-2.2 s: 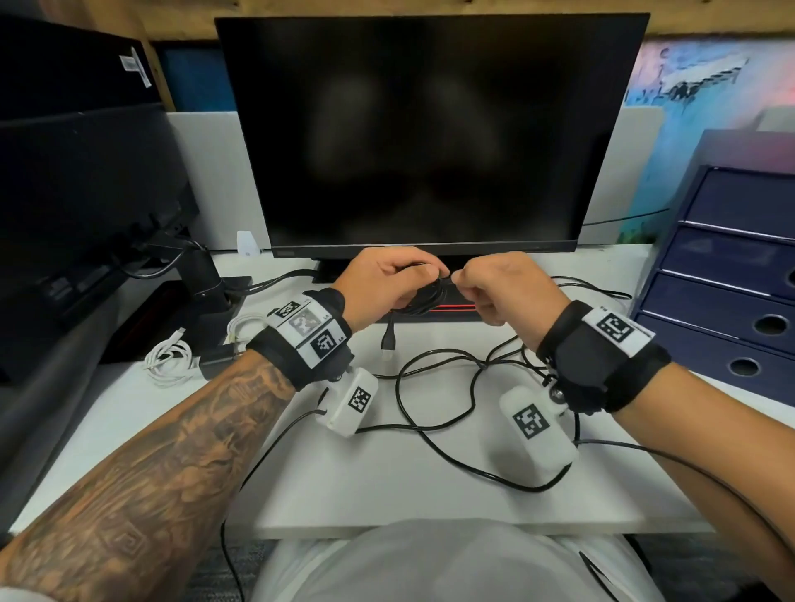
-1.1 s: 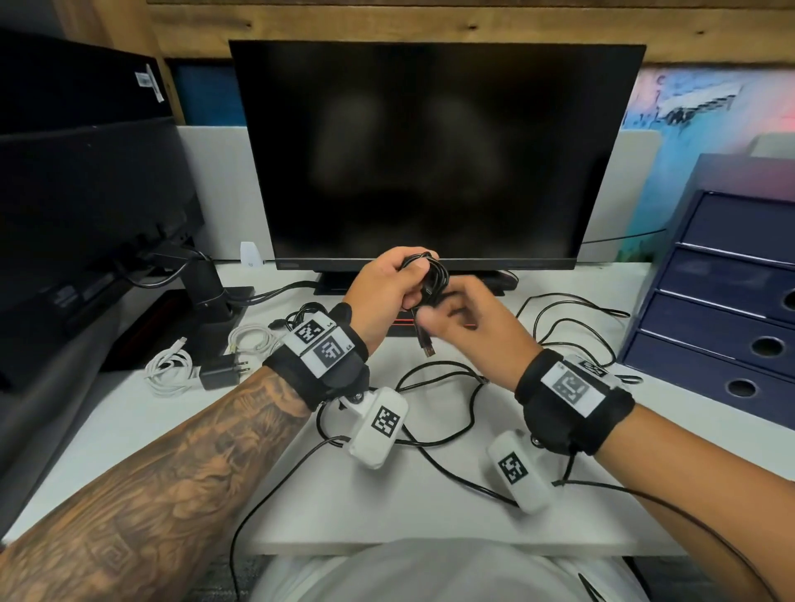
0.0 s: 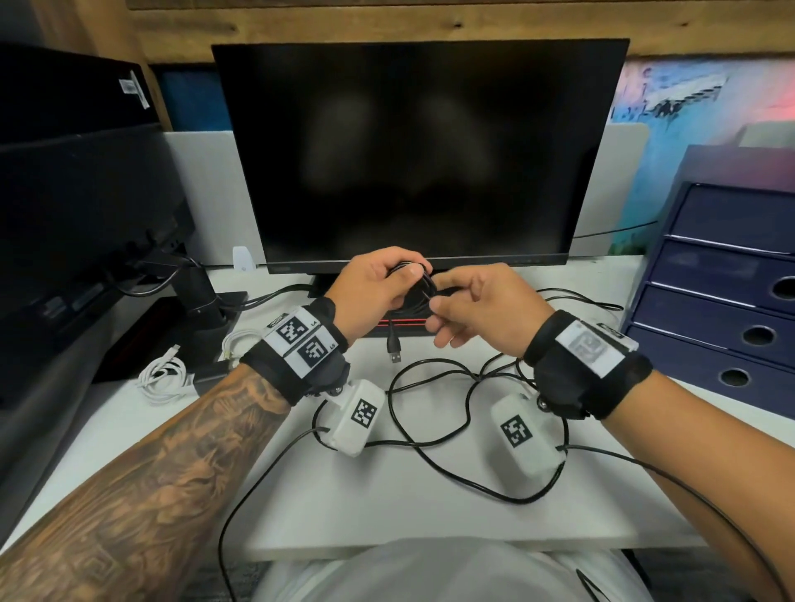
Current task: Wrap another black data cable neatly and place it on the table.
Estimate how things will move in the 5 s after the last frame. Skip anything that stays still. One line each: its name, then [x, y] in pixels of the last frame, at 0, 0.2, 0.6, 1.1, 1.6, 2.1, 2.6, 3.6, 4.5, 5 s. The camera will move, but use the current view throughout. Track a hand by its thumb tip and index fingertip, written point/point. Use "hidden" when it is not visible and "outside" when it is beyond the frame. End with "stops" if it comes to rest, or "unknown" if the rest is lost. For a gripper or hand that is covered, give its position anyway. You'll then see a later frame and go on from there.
black USB data cable: [415, 293] [416, 292] [421, 296] [419, 296] [406, 310] [330, 290] [335, 348] [336, 361] stops
white data cable: [240, 348] [240, 348] [240, 348] [240, 348] [240, 348] [255, 360] [269, 370] [271, 361] [259, 364] [271, 371]
white data cable: hidden hidden hidden hidden hidden hidden [287, 364] [279, 361] [270, 367] [280, 378]
left hand: [413, 267]/[426, 270] [410, 267]/[426, 258] [415, 266]/[418, 279] [407, 262]/[412, 279] [402, 272]/[408, 279] [306, 287]/[308, 285] [283, 341]/[293, 344] [259, 333]/[261, 338] [264, 338]/[259, 334] [266, 347]/[268, 349]
right hand: [433, 301]/[422, 291] [435, 290]/[427, 273] [458, 269]/[476, 255] [458, 278]/[468, 267] [411, 287]/[410, 281] [349, 278]/[349, 278] [347, 330]/[350, 336] [300, 342]/[311, 346] [293, 342]/[282, 344] [297, 354]/[286, 350]

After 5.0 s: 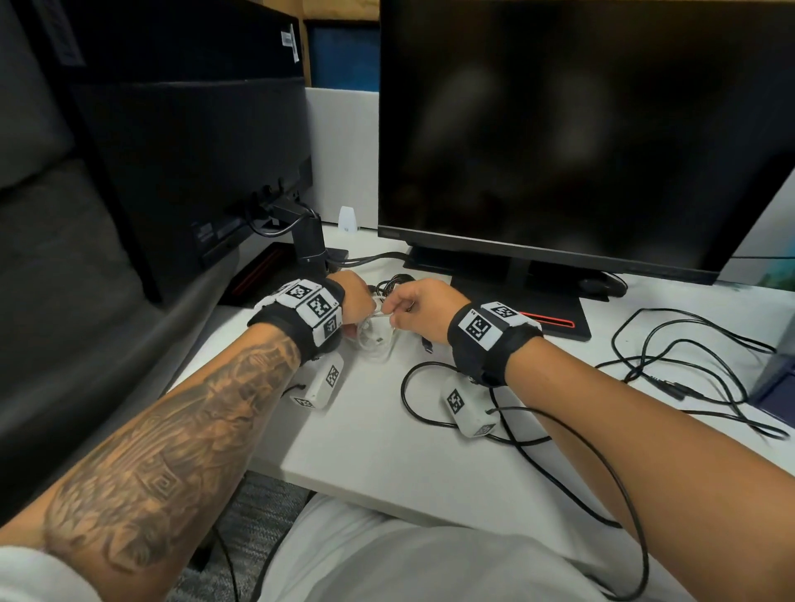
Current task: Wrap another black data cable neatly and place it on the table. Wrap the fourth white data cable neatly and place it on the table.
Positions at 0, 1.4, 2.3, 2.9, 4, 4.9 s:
white data cable: [376, 329] [392, 328] [567, 263] [616, 274] [571, 289] [547, 287]
white data cable: [371, 338] [380, 340] [479, 281] [478, 281] hidden hidden
left hand: [365, 306]/[365, 308] [377, 316]/[372, 309] [476, 234]/[454, 256] [464, 206]/[478, 252] [422, 314]/[406, 323] [500, 291]/[510, 293]
right hand: [393, 319]/[383, 312] [407, 316]/[396, 307] [593, 269]/[574, 282] [637, 269]/[616, 274] [590, 278]/[582, 281] [561, 281]/[539, 276]

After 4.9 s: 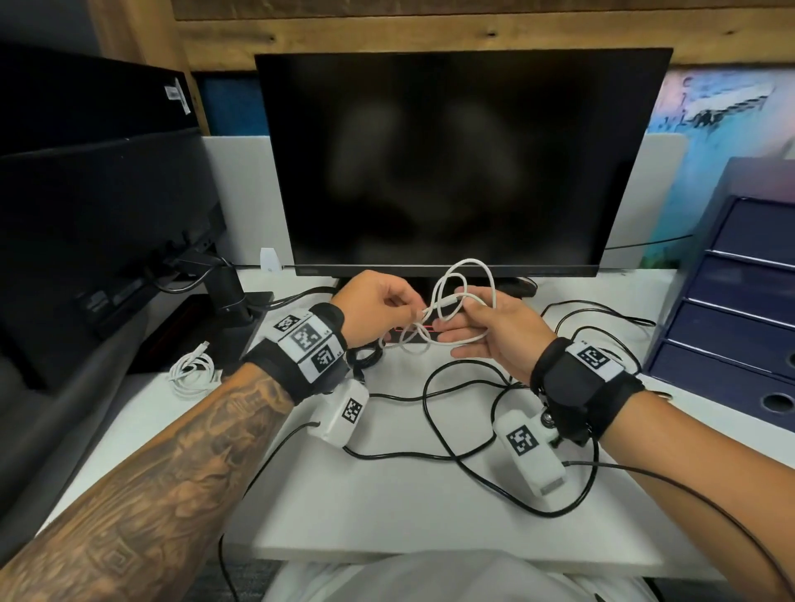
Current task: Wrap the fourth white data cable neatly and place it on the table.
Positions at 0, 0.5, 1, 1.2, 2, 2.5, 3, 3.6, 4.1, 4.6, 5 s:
white data cable: [447, 304] [439, 293] [431, 303] [439, 290] [453, 286] [433, 220] [456, 241] [466, 284] [463, 200] [451, 258] [469, 260]
left hand: [416, 312]/[424, 312] [356, 261]/[365, 266] [347, 263]/[349, 252] [399, 247]/[384, 207] [355, 213]/[369, 212] [343, 216]/[355, 216] [426, 268]/[431, 274] [449, 254]/[451, 256] [397, 278]/[401, 287] [433, 261]/[452, 268] [439, 278]/[441, 309]
right hand: [466, 295]/[448, 292] [489, 283]/[477, 288] [535, 246]/[508, 258] [519, 228]/[492, 240] [508, 282]/[501, 294] [508, 280]/[508, 274] [506, 219]/[491, 232] [461, 258]/[447, 228] [571, 158]/[557, 152] [470, 254]/[463, 251] [515, 228]/[502, 227]

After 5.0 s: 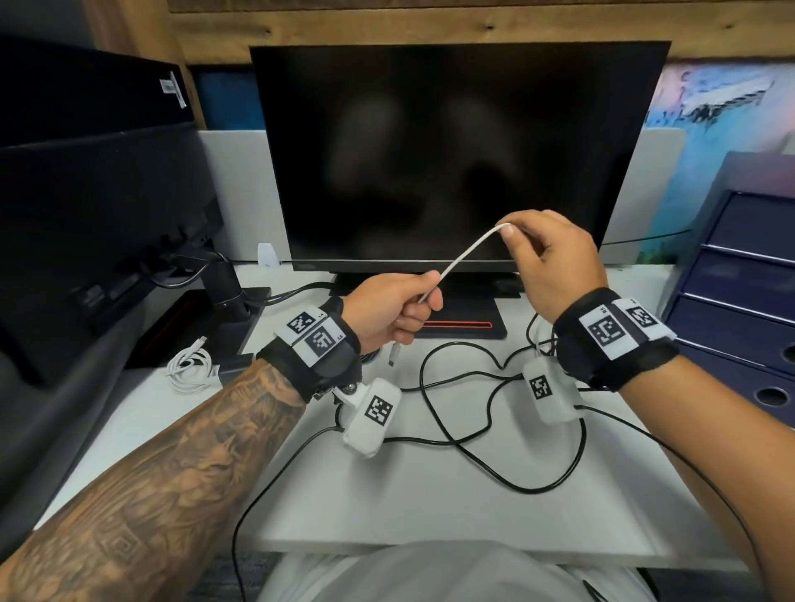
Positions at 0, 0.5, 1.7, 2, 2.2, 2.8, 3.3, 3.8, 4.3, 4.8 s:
white data cable: [466, 254] [419, 281] [428, 269] [414, 257] [406, 256] [447, 291] [414, 255] [430, 288] [412, 248] [430, 290]
left hand: [436, 272]/[438, 304] [404, 242]/[422, 235] [416, 222]/[438, 222] [396, 222]/[415, 209] [385, 221]/[399, 209] [455, 269]/[462, 308] [395, 219]/[414, 210] [436, 258]/[452, 292] [393, 218]/[416, 212] [434, 271]/[442, 293]
right hand: [511, 223]/[498, 222] [427, 328]/[425, 333] [448, 288]/[430, 276] [430, 306]/[427, 316] [423, 321]/[431, 340] [456, 274]/[459, 269] [425, 310]/[415, 319] [454, 268]/[457, 276] [439, 304]/[418, 296] [439, 295]/[444, 309]

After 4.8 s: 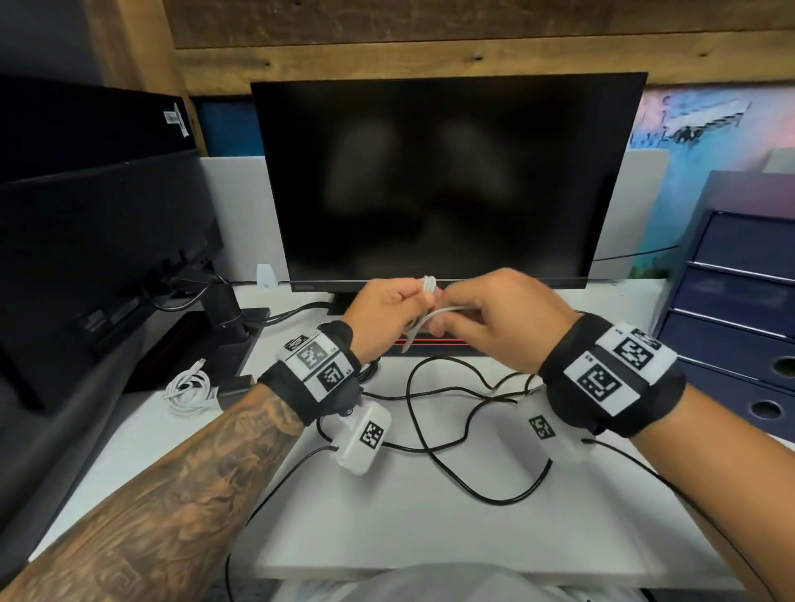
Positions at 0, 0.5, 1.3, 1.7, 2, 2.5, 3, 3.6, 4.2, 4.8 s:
white data cable: [425, 310] [420, 285] [431, 296] [425, 293] [432, 296] [440, 297] [415, 285] [425, 311] [397, 281] [383, 307]
left hand: [429, 291]/[437, 313] [405, 252]/[409, 275] [413, 249]/[412, 288] [409, 245]/[401, 287] [425, 251]/[413, 294] [430, 259]/[425, 299] [391, 237]/[392, 276] [422, 259]/[417, 301] [370, 236]/[377, 271] [372, 261]/[374, 292]
right hand: [434, 316]/[439, 329] [447, 291]/[423, 287] [436, 305]/[433, 318] [459, 287]/[449, 289] [458, 278]/[438, 287] [424, 330]/[422, 318] [458, 286]/[449, 278] [426, 314]/[408, 318] [438, 297]/[449, 325] [396, 301]/[393, 301]

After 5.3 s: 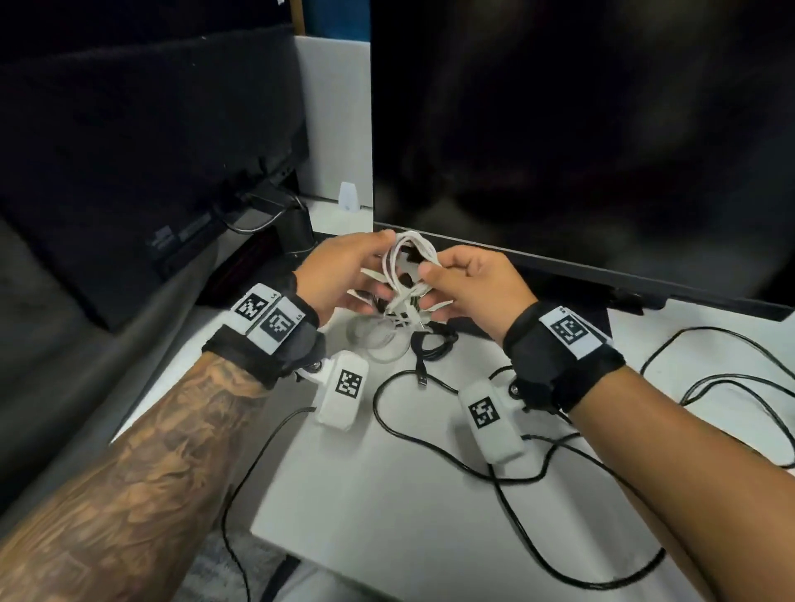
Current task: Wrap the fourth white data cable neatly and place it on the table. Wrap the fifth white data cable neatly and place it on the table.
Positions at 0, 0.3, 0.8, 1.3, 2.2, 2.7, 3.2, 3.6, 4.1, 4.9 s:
white data cable: [407, 271] [358, 321] [330, 374] [323, 380] [322, 389] stops
white data cable: [379, 338] [379, 338] [379, 338] [370, 342] [496, 406] [604, 485] [631, 505] [646, 531] [624, 499] [654, 549]
left hand: [396, 236]/[404, 261] [349, 313]/[345, 315] [304, 378]/[304, 356] [299, 365]/[306, 366] [449, 379]/[472, 367] [582, 475]/[572, 482] [607, 494]/[609, 502] [623, 521]/[614, 520] [592, 470]/[613, 494] [626, 519]/[639, 558]
right hand: [420, 269]/[419, 276] [366, 313]/[374, 304] [337, 371]/[354, 354] [388, 348]/[384, 340] [521, 416]/[506, 396] [675, 470]/[597, 450] [706, 506]/[701, 516] [656, 531]/[660, 519] [693, 521]/[687, 518] [722, 497]/[683, 515]

